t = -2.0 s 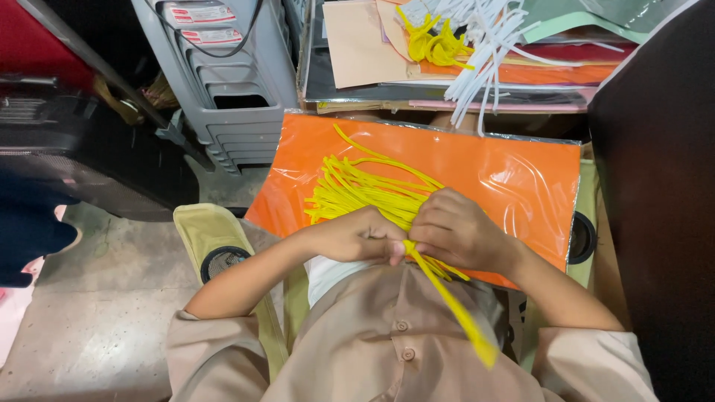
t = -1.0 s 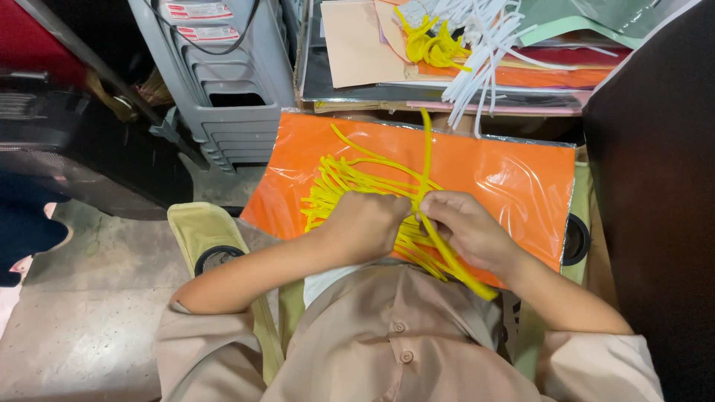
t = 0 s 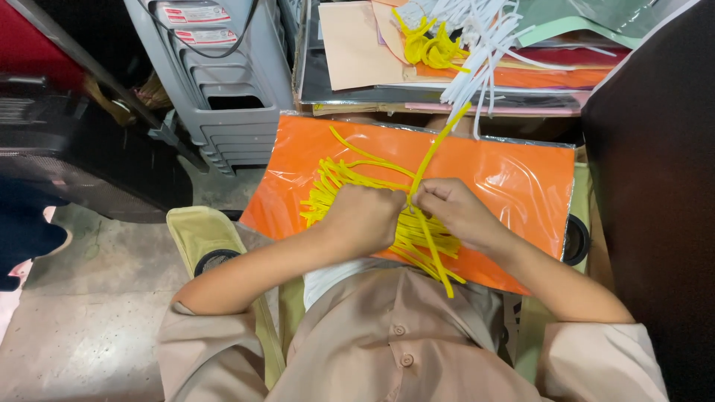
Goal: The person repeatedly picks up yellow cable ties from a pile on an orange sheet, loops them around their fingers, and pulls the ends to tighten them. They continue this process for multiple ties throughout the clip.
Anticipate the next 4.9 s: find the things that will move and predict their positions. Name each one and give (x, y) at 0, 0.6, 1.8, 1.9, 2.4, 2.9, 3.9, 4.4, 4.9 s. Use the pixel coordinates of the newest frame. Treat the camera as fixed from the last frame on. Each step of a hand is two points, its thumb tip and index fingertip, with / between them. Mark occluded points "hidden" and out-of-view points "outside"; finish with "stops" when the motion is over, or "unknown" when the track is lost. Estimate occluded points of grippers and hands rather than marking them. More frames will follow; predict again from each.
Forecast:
yellow pipe cleaner petal: (410, 201) (413, 228) (399, 179) (401, 185) (392, 202) (384, 208) (383, 211) (403, 201) (403, 198)
left hand: (391, 209)/(389, 215) (402, 234)/(405, 251) (402, 182)/(414, 176) (410, 187)/(423, 185) (399, 191)/(408, 200) (386, 187)/(403, 189) (372, 197)/(387, 185) (403, 212)/(408, 239) (406, 210)/(422, 201)
right hand: (415, 199)/(421, 214) (417, 234)/(413, 224) (410, 197)/(402, 186) (405, 208)/(397, 221) (389, 215)/(386, 241) (380, 221)/(377, 250) (386, 221)/(384, 253) (399, 222)/(396, 251) (399, 217)/(396, 250)

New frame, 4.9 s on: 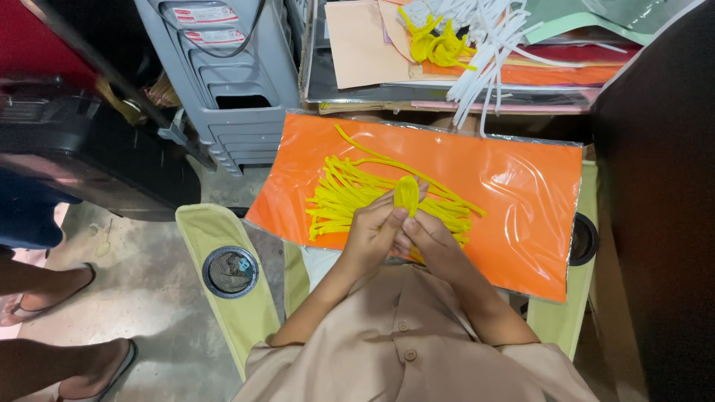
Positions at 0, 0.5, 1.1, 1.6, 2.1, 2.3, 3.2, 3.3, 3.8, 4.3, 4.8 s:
yellow pipe cleaner petal: (407, 195) (378, 223) (359, 216) (367, 220) (410, 223) (411, 220) (403, 200) (401, 200) (402, 220) (411, 238) (408, 198)
left hand: (409, 207)/(425, 198) (356, 198)/(387, 151) (382, 202)/(387, 149) (403, 224)/(422, 170) (405, 224)/(411, 228) (400, 221)/(413, 222) (390, 203)/(395, 215) (388, 197)/(396, 209) (395, 224)/(404, 223) (404, 239)/(415, 243) (398, 199)/(408, 212)
right hand: (403, 215)/(399, 247) (394, 232)/(402, 260) (385, 231)/(393, 218) (412, 216)/(401, 212) (423, 220)/(423, 220) (410, 236)/(425, 212) (439, 191)/(436, 193) (428, 209)/(428, 209) (428, 219)/(417, 228) (425, 219)/(411, 225) (430, 209)/(421, 207)

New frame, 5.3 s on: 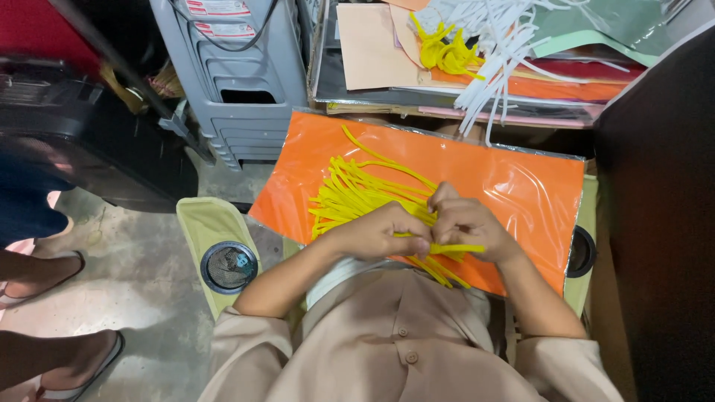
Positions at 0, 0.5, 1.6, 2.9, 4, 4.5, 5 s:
yellow pipe cleaner petal: (431, 246) (434, 198) (432, 232) (399, 222) (419, 243) (422, 244) (415, 245)
left hand: (428, 240)/(430, 256) (427, 197)/(435, 211) (435, 225)/(444, 239) (400, 210)/(400, 211) (419, 242)/(409, 252) (421, 243)/(413, 254) (420, 240)/(450, 219)
right hand: (439, 242)/(436, 244) (453, 193)/(446, 198) (448, 221)/(439, 215) (398, 251)/(400, 235) (417, 249)/(429, 264) (426, 247)/(427, 262) (417, 254)/(420, 258)

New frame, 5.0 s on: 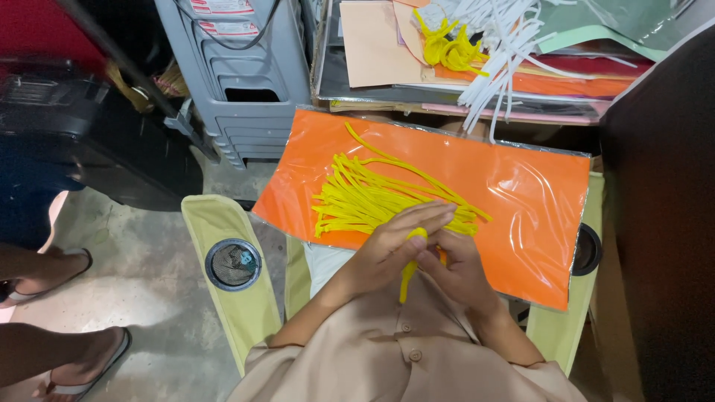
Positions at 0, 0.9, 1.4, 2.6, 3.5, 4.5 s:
yellow pipe cleaner petal: (416, 241) (397, 233) (395, 219) (396, 223) (421, 214) (434, 224)
left hand: (420, 235)/(451, 215) (404, 214)/(433, 213) (399, 206)/(418, 202) (399, 223)/(416, 223) (431, 213)/(438, 183) (436, 235)/(439, 243)
right hand: (418, 251)/(421, 255) (391, 250)/(397, 277) (395, 246)/(390, 262) (406, 243)/(402, 257) (411, 213)/(410, 216) (446, 220)/(440, 221)

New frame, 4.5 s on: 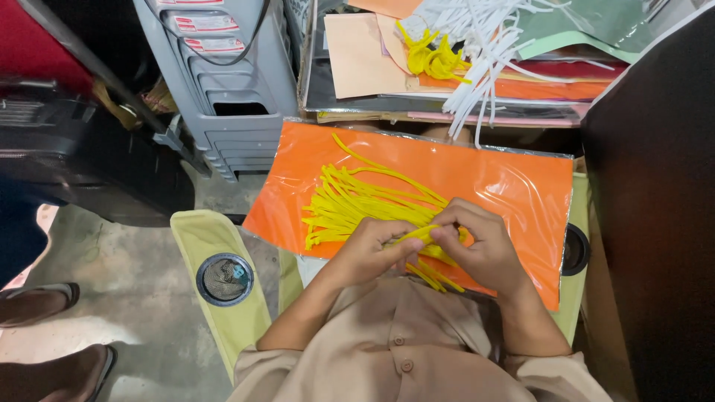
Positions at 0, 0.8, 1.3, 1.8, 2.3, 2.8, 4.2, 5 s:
yellow pipe cleaner petal: (420, 233) (417, 230) (416, 232) (420, 218) (415, 225) (423, 241) (418, 233) (427, 236)
left hand: (422, 244)/(426, 251) (409, 232)/(406, 246) (411, 229)/(412, 242) (409, 222)/(415, 226) (411, 228)/(413, 241) (409, 253)/(411, 267) (410, 248)/(410, 264) (423, 250)/(420, 274)
right hand: (432, 229)/(426, 230) (430, 234)/(447, 228) (434, 232)/(434, 225) (427, 215)/(423, 209) (430, 213)/(424, 221) (439, 215)/(428, 228) (416, 221)/(415, 208) (413, 228)/(408, 220)

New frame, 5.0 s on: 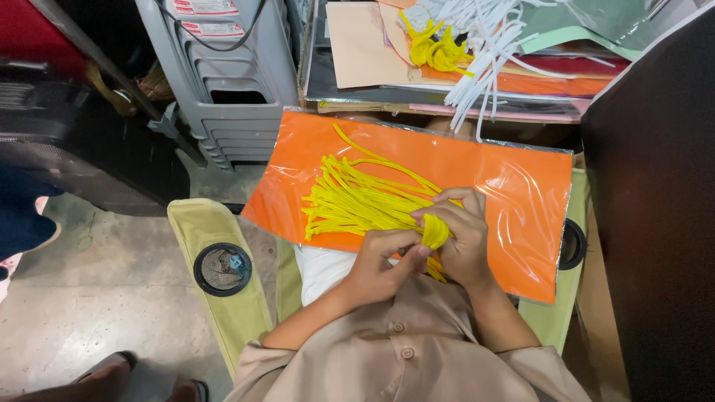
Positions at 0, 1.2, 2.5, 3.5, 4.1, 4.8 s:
yellow pipe cleaner petal: (433, 231) (425, 227) (432, 237) (413, 221) (418, 224) (423, 227)
left hand: (430, 245)/(426, 269) (427, 235)/(429, 258) (433, 255)/(427, 276) (410, 232)/(406, 235) (414, 236)/(406, 240) (417, 236)/(407, 245)
right hand: (419, 223)/(413, 214) (417, 219)/(411, 216) (406, 218)/(409, 216) (428, 225)/(431, 241) (420, 237)/(425, 245) (424, 240)/(432, 250)

